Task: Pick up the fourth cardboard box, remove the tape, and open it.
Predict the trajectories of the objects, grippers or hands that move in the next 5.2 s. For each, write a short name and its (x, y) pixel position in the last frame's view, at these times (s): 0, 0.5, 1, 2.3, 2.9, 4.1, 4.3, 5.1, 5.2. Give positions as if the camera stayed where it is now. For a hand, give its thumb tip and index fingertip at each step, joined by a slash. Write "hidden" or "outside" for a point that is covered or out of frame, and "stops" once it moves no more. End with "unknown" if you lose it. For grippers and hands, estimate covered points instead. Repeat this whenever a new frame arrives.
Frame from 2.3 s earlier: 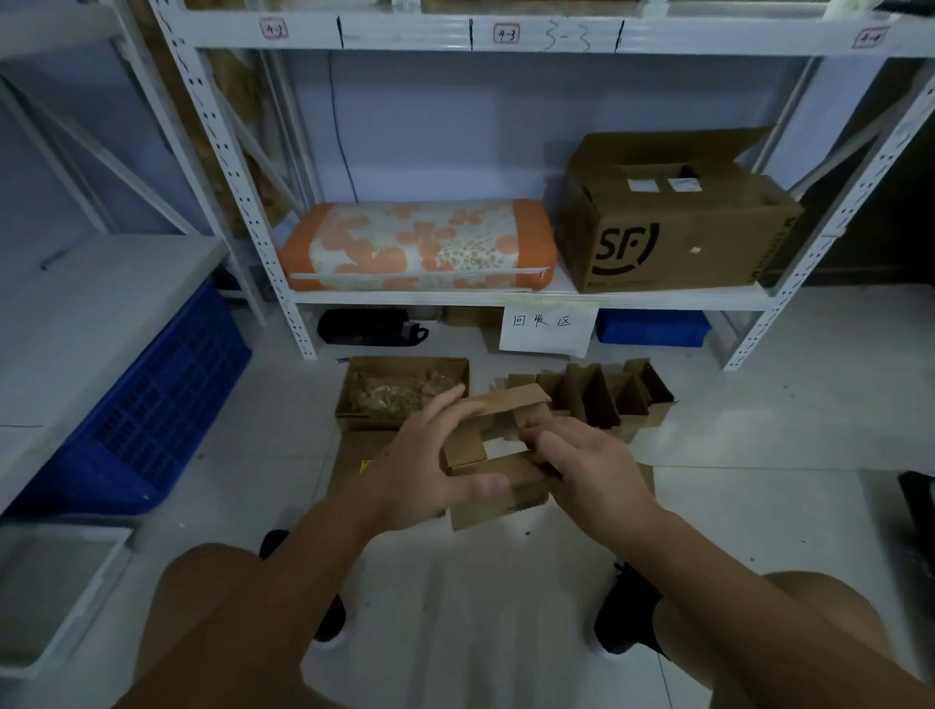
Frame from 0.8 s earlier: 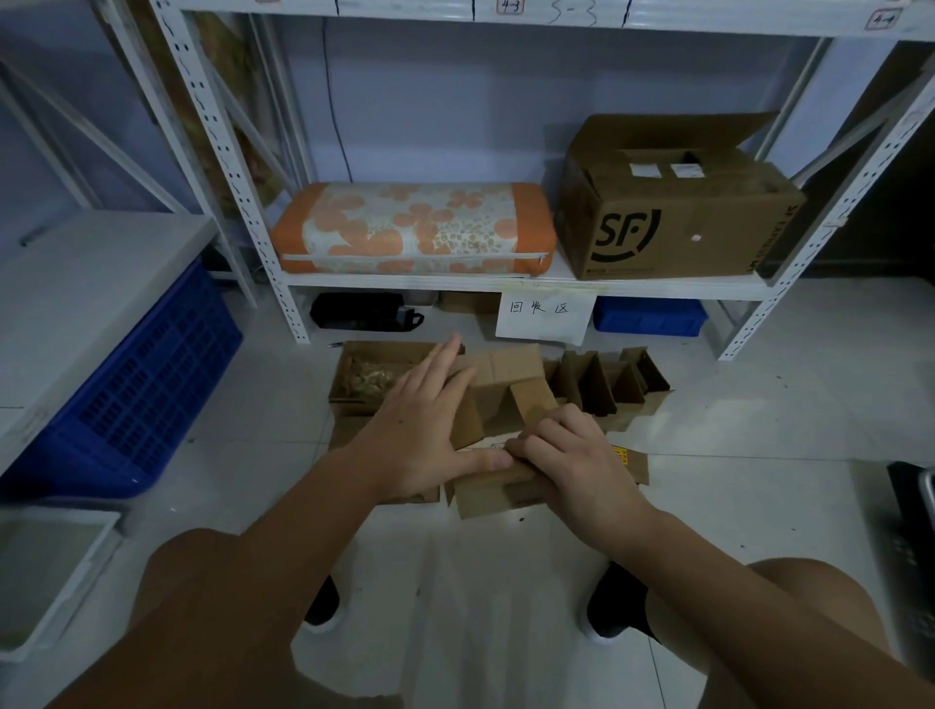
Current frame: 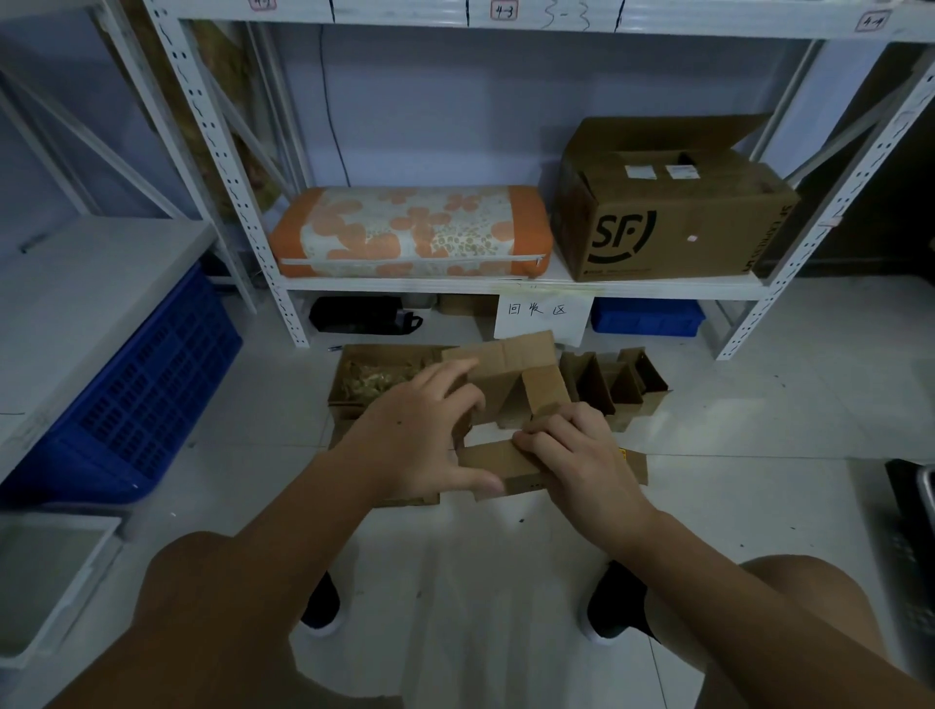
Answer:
small plain brown cardboard box: (504, 415) (513, 399) (501, 412) (480, 400) (487, 390) (468, 388) (450, 398) (387, 454) (385, 457)
left hand: (503, 485)/(478, 412) (492, 442)/(439, 358) (484, 465)/(401, 358) (468, 461)/(449, 384) (482, 390)/(461, 347) (438, 388)/(406, 324) (428, 401)/(400, 344) (370, 450)/(356, 421) (367, 454)/(354, 425)
right hand: (528, 465)/(519, 437) (537, 443)/(534, 414) (532, 448)/(520, 423) (528, 463)/(556, 379) (529, 393)/(572, 325) (492, 404)/(519, 322) (469, 417)/(492, 340) (395, 458)/(414, 420) (390, 461)/(409, 424)

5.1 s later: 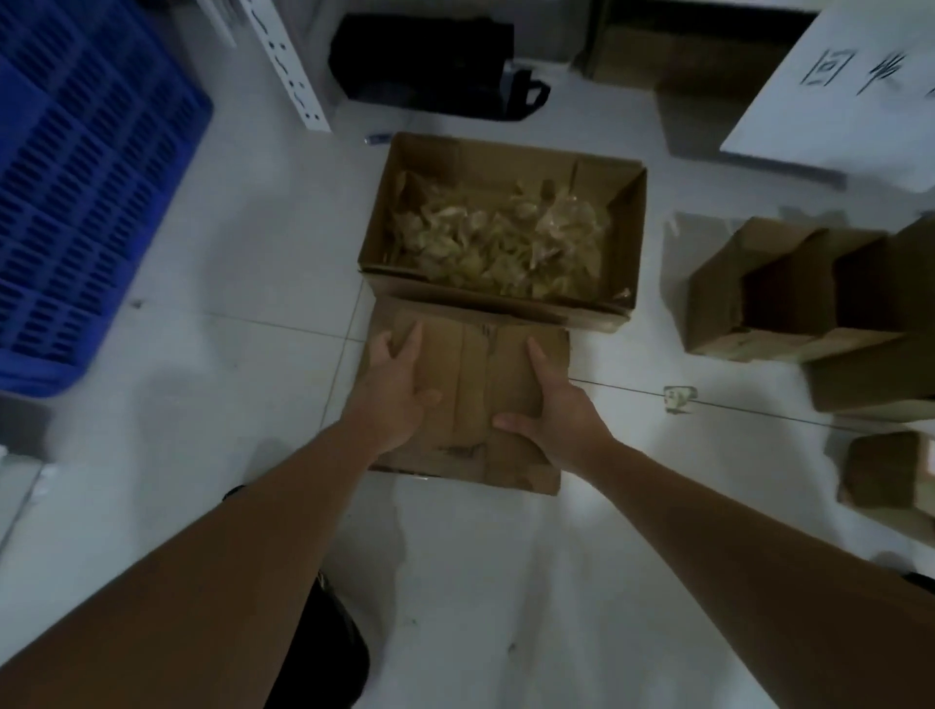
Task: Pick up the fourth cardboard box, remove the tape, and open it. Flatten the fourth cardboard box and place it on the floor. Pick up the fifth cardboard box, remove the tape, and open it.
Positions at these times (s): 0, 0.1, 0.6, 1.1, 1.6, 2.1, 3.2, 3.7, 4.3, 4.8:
small plain brown cardboard box: (470, 386) (464, 382) (465, 392) (486, 397) (509, 448) stops
small cardboard box with yellow sticker and white shipping label: (894, 479) (894, 479) (894, 479) (894, 479) (894, 479) (855, 478) (898, 424) (755, 535) (842, 526) outside
left hand: (439, 387)/(413, 318) (432, 383)/(410, 320) (450, 413)/(415, 339) (476, 411)/(445, 333) outside outside unknown
right hand: (491, 419)/(534, 335) (478, 410)/(519, 334) (487, 420)/(518, 352) (561, 416)/(567, 359) outside outside unknown

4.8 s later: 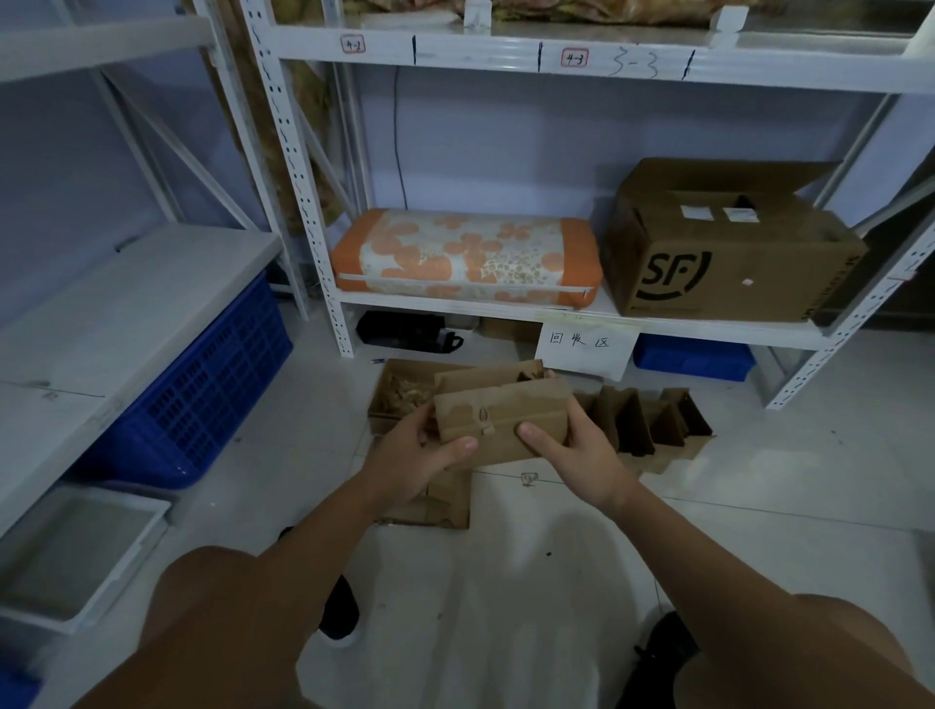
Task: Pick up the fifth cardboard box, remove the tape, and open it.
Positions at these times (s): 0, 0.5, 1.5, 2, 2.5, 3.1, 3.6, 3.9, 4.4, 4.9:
small cardboard box with yellow sticker and white shipping label: (500, 415) (512, 422) (506, 409) (497, 418) (492, 424) (488, 413) (494, 413) (501, 411) (507, 387) (499, 395)
left hand: (474, 444)/(469, 410) (492, 450)/(458, 387) (443, 424)/(422, 397) (469, 452)/(429, 383) (473, 472)/(419, 368) (474, 460)/(419, 357) (476, 458)/(429, 355) (485, 448)/(428, 354) (500, 443)/(446, 330) (488, 469)/(438, 344)
right hand: (519, 429)/(531, 382) (524, 452)/(559, 377) (524, 434)/(558, 368) (516, 452)/(548, 378) (522, 457)/(533, 371) (543, 440)/(560, 373) (546, 450)/(566, 373) (552, 423)/(581, 382) (540, 425)/(574, 369) (532, 449)/(567, 383)

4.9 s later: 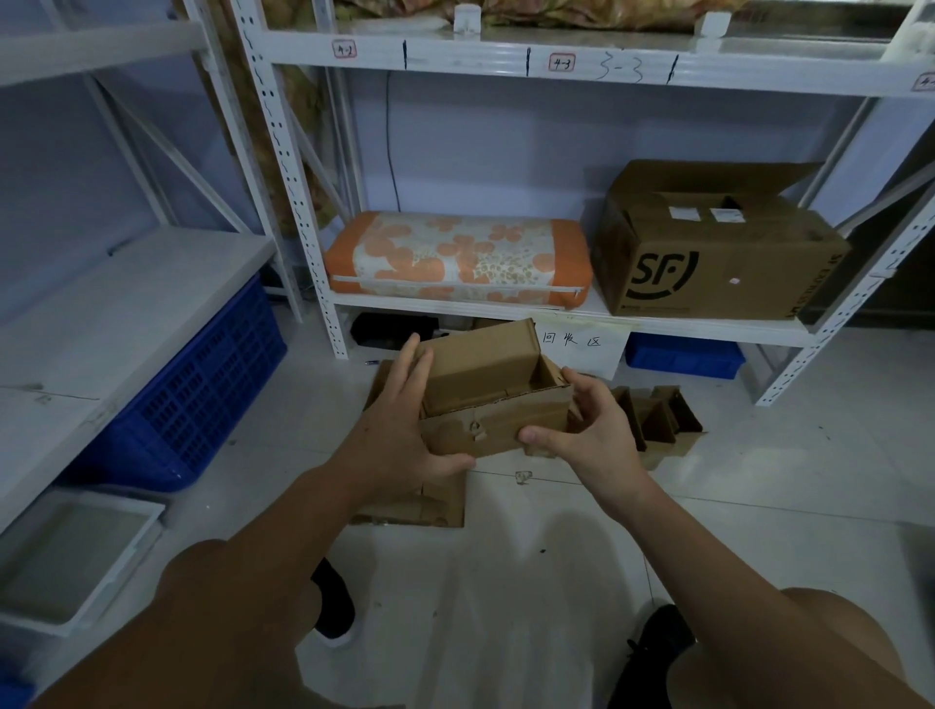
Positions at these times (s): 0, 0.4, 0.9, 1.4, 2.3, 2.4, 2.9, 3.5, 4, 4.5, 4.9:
small cardboard box with yellow sticker and white shipping label: (491, 392) (493, 399) (493, 410) (487, 390) (502, 412) (500, 411) (500, 411) (495, 402) (488, 419) (507, 413) (503, 434)
left hand: (478, 462)/(430, 341) (474, 466)/(450, 350) (471, 462)/(461, 368) (467, 453)/(451, 374) (486, 469)/(466, 357) (491, 465)/(464, 355) (489, 450)/(482, 377) (485, 450)/(471, 365) (423, 359)/(457, 402) (458, 405)/(428, 342) (477, 471)/(467, 383)
right hand: (521, 442)/(556, 378) (524, 454)/(554, 359) (522, 454)/(549, 356) (528, 427)/(561, 340) (539, 459)/(538, 370) (535, 461)/(538, 366) (541, 462)/(543, 364) (535, 419)/(541, 358) (547, 458)/(548, 396) (560, 428)/(560, 407) (560, 417)/(555, 407)

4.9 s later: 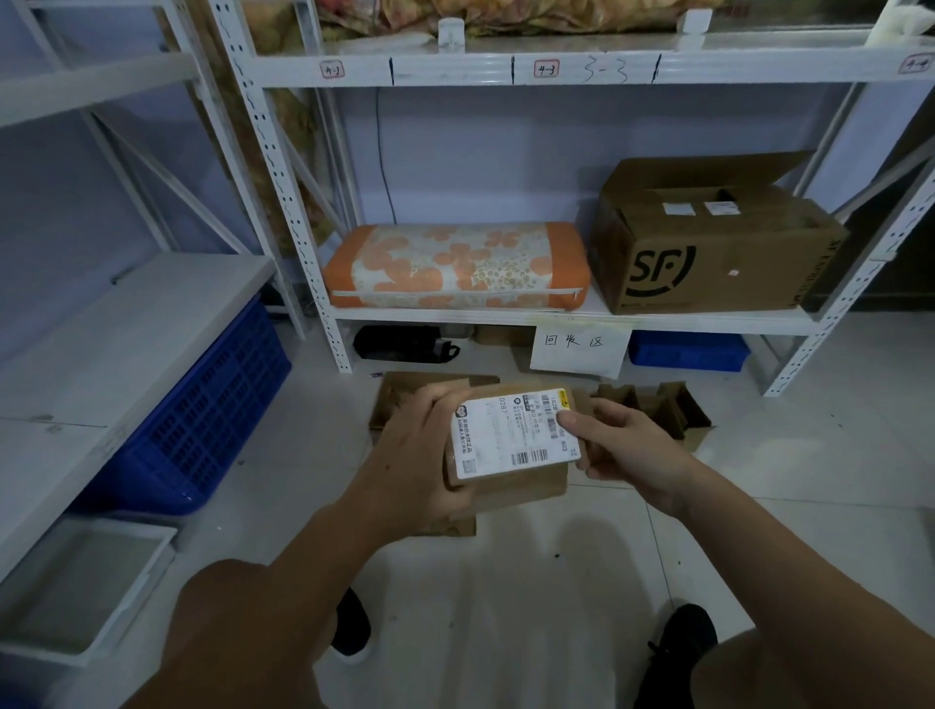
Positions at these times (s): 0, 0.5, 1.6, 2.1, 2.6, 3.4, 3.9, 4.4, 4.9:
small cardboard box with yellow sticker and white shipping label: (507, 440) (510, 422) (493, 421) (501, 423) (497, 419) (492, 418) (491, 413) (495, 418) (496, 422)
left hand: (482, 479)/(467, 391) (500, 446)/(451, 361) (529, 449)/(477, 376) (524, 460)/(483, 379) (521, 448)/(475, 373) (513, 446)/(467, 370) (511, 441)/(471, 375) (511, 448)/(481, 393) (516, 458)/(480, 401)
right hand: (563, 419)/(558, 410) (539, 442)/(549, 378) (499, 419)/(502, 378) (487, 444)/(507, 386) (500, 429)/(504, 355) (499, 440)/(511, 409) (493, 449)/(500, 449) (497, 441)/(505, 445) (497, 455)/(514, 453)

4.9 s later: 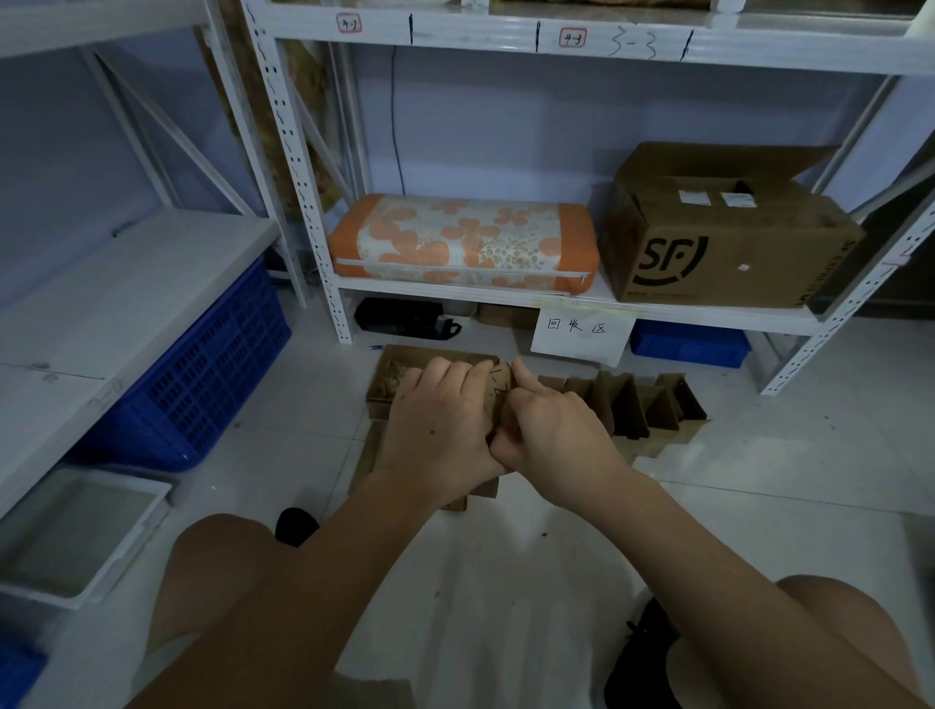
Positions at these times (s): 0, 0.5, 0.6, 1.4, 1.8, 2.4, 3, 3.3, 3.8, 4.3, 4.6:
left hand: (516, 432)/(483, 373) (522, 399)/(463, 341) (520, 394)/(466, 338) (504, 388)/(473, 341) (508, 424)/(475, 352) (493, 393)/(470, 355) (517, 435)/(474, 343) (508, 447)/(485, 358) (511, 442)/(479, 363) (516, 461)/(488, 378) (515, 459)/(489, 371)
right hand: (497, 428)/(514, 426) (495, 458)/(505, 363) (497, 466)/(510, 358) (501, 455)/(523, 357) (501, 453)/(521, 361) (500, 452)/(520, 364) (498, 465)/(513, 363) (486, 434)/(475, 402) (489, 428)/(492, 433) (490, 426)/(498, 423) (495, 445)/(500, 435)

